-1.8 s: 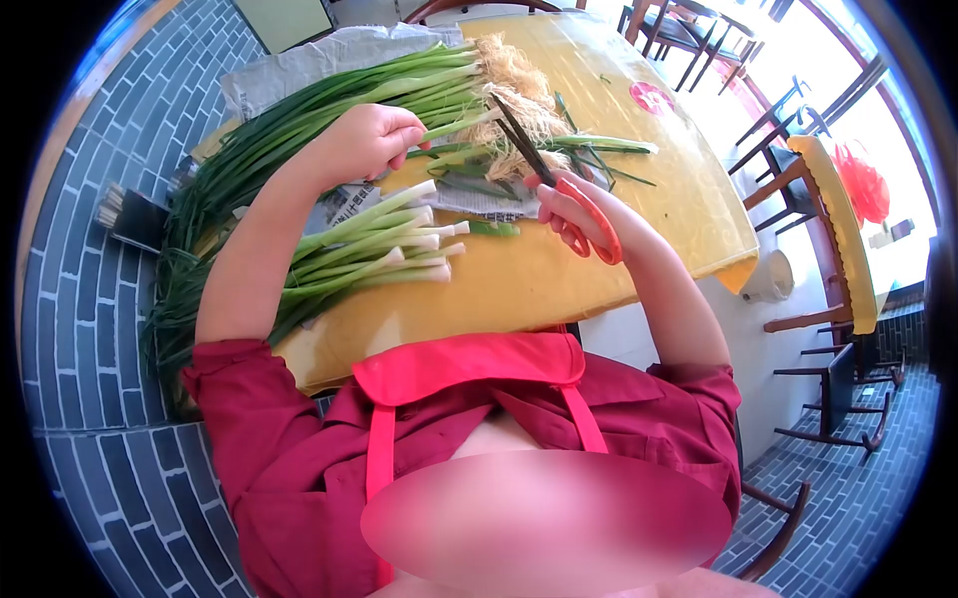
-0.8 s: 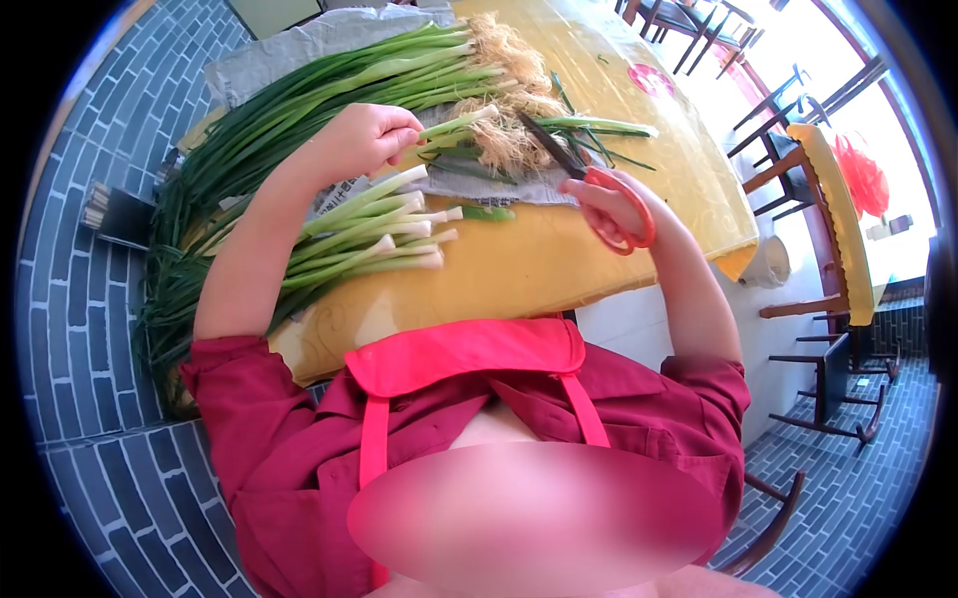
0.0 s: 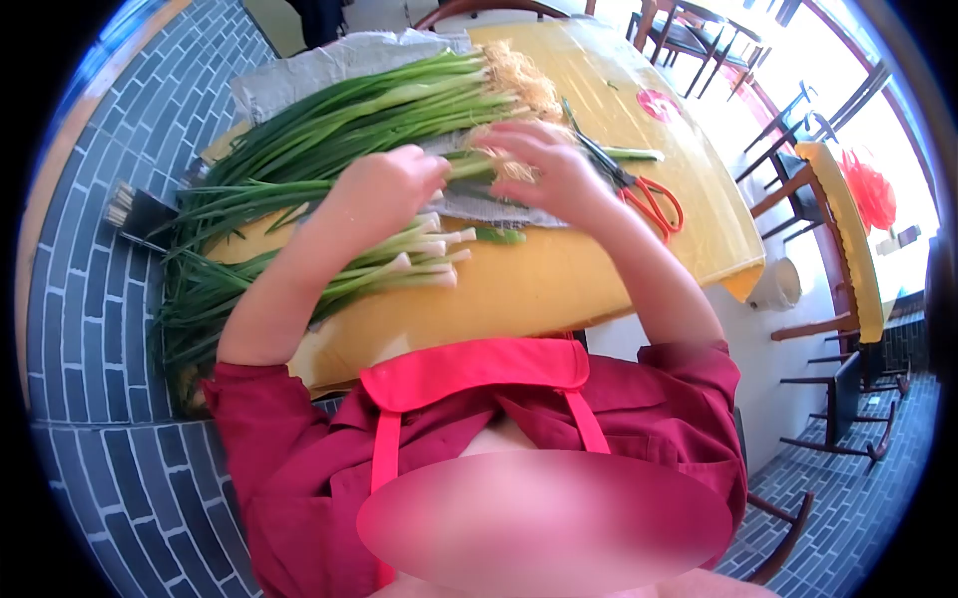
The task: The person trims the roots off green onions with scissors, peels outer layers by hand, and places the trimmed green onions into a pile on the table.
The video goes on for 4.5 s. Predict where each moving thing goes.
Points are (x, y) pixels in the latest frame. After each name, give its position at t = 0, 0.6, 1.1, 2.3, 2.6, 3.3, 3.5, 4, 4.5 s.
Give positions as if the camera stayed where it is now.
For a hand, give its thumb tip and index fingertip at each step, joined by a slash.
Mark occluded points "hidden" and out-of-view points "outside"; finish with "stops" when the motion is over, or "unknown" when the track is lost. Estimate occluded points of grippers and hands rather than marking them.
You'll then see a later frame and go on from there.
red-handled scissors: (627, 182) (627, 182) (627, 182) (627, 182) (627, 182) (626, 181) (628, 182) (606, 223) (543, 175)
slender green onion: (317, 188) (328, 185) (333, 243) (366, 221) stops
thick green onion: hidden hidden hidden hidden (429, 90) (430, 106) (442, 112) (454, 107) (459, 117)
left hand: (435, 188)/(439, 174) (326, 192)/(328, 177) (336, 252)/(338, 238) (354, 172)/(365, 149) (415, 104)/(425, 82) (429, 110)/(428, 78) (439, 120)/(445, 101) (448, 113)/(441, 111) (452, 119)/(448, 121)
right hand: (498, 185)/(486, 140) (524, 153)/(527, 148) (537, 153)/(535, 148) (540, 152)/(532, 138) (543, 149)/(537, 135) (651, 215)/(651, 183) (656, 219)/(653, 177) (602, 255)/(590, 228) (530, 201)/(529, 176)

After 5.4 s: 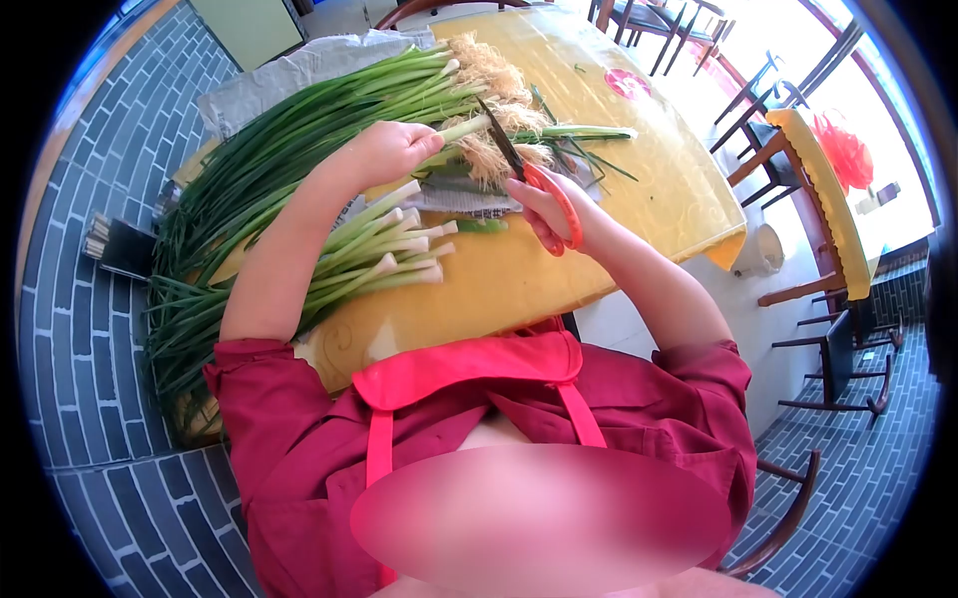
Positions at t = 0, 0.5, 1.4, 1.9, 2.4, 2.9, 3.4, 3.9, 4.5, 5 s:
red-handled scissors: (525, 178) (573, 183) hidden hidden (664, 179) stops
thick green onion: (446, 136) (416, 104) hidden hidden hidden outside outside hidden (115, 66) (456, 12)
long green onion leaf: hidden hidden hidden hidden hidden (444, 61) (574, 46) (578, 36) (459, 125) (415, 158)
left hand: (440, 142)/(434, 147) (418, 119)/(413, 96) unknown
right hand: (506, 184)/(526, 203) (570, 215)/(558, 187) unknown

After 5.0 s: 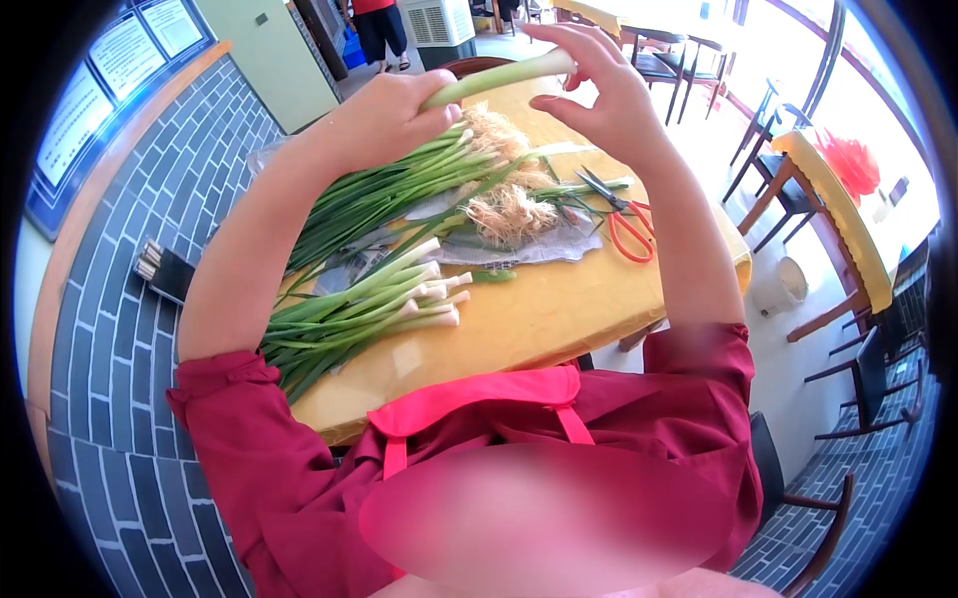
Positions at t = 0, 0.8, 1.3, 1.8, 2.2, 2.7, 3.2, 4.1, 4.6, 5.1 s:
red-handled scissors: (618, 206) (618, 206) (618, 206) (618, 206) (618, 206) (618, 206) (618, 206) (602, 190) (601, 200) (588, 184)
thick green onion: (442, 97) (453, 141) (431, 128) (133, 257) (51, 382) (390, 258) (390, 248) stops
green onion with white bulb: hidden hidden hidden hidden hidden hidden hidden (401, 118) (257, 145) hidden
left hand: (452, 110)/(450, 101) (463, 158)/(456, 152) (430, 145)/(432, 132) unknown
right hand: (538, 95)/(530, 31) (531, 145)/(543, 139) (541, 131)/(537, 140) (501, 200)/(489, 180) (495, 214)/(487, 195) (489, 240)/(469, 219) (489, 238)/(472, 217) (632, 223)/(639, 204) (637, 229)/(635, 192) (617, 216)/(608, 197)

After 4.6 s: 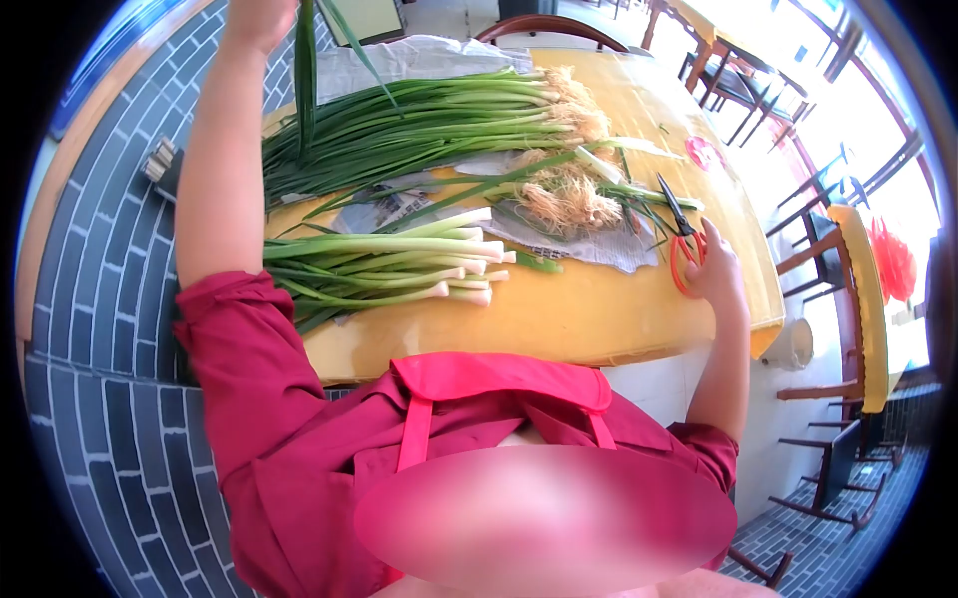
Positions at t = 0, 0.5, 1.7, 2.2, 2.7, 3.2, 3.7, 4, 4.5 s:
red-handled scissors: (684, 230) (701, 228) (600, 224) (600, 236) (612, 235) (611, 242) (609, 243) (607, 245) (600, 248)
green onion with white bulb: (305, 52) hidden (536, 164) (539, 181) (414, 38) (396, 208) (434, 227) stops
right hand: (695, 260)/(705, 222) (691, 249)/(686, 223) (597, 225)/(593, 252) (597, 238)/(587, 260) (625, 223)/(592, 242) (626, 231)/(586, 246) (624, 231)/(589, 251) (621, 237)/(589, 254) (614, 242)/(582, 259)

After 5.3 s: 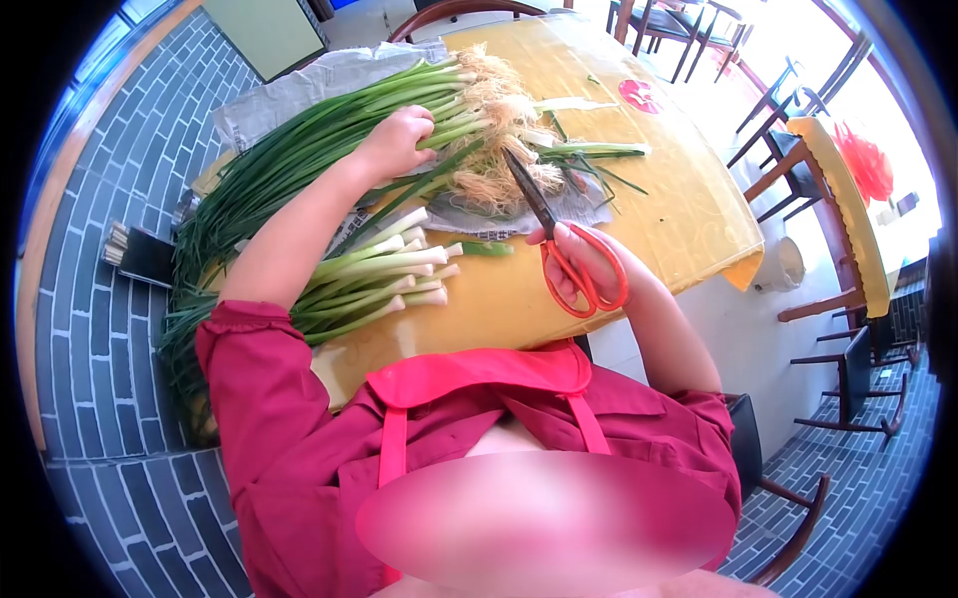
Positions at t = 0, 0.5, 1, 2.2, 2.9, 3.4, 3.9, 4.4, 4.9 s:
red-handled scissors: (549, 229) (543, 199) (535, 187) (541, 202) (526, 189) (532, 190) (528, 196) stops
small bunch of green onions: (442, 127) (434, 106) (446, 132) (452, 153) (461, 165) (228, 146) (210, 86) hidden (363, 258)
left hand: (433, 152)/(429, 134) (429, 104)/(424, 125) (441, 138)/(429, 140) (451, 158)/(457, 148) (453, 169)/(461, 153) (293, 10)/outside unknown
right hand: (557, 226)/(535, 245) (535, 205)/(535, 226) (522, 189)/(527, 212) (534, 205)/(533, 234) (523, 189)/(518, 220) (541, 177)/(514, 202) (538, 187)/(512, 212) stops

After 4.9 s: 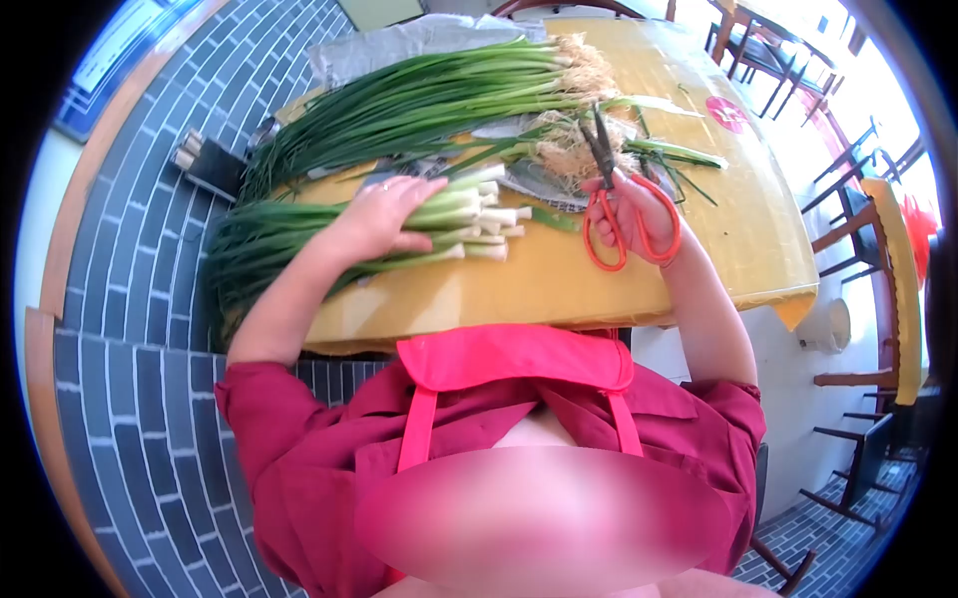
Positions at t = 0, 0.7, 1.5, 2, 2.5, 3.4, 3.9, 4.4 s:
small bunch of green onions: (434, 202) (416, 211) stops
handful of green onions: hidden (473, 78) (473, 78) (530, 69) (523, 49) (394, 30) (275, 26) (122, 69)
left hand: (424, 239)/(439, 178) (403, 234)/(417, 156) (509, 96)/(509, 87) (521, 106)/(510, 88) (517, 70)/(504, 65) outside unknown

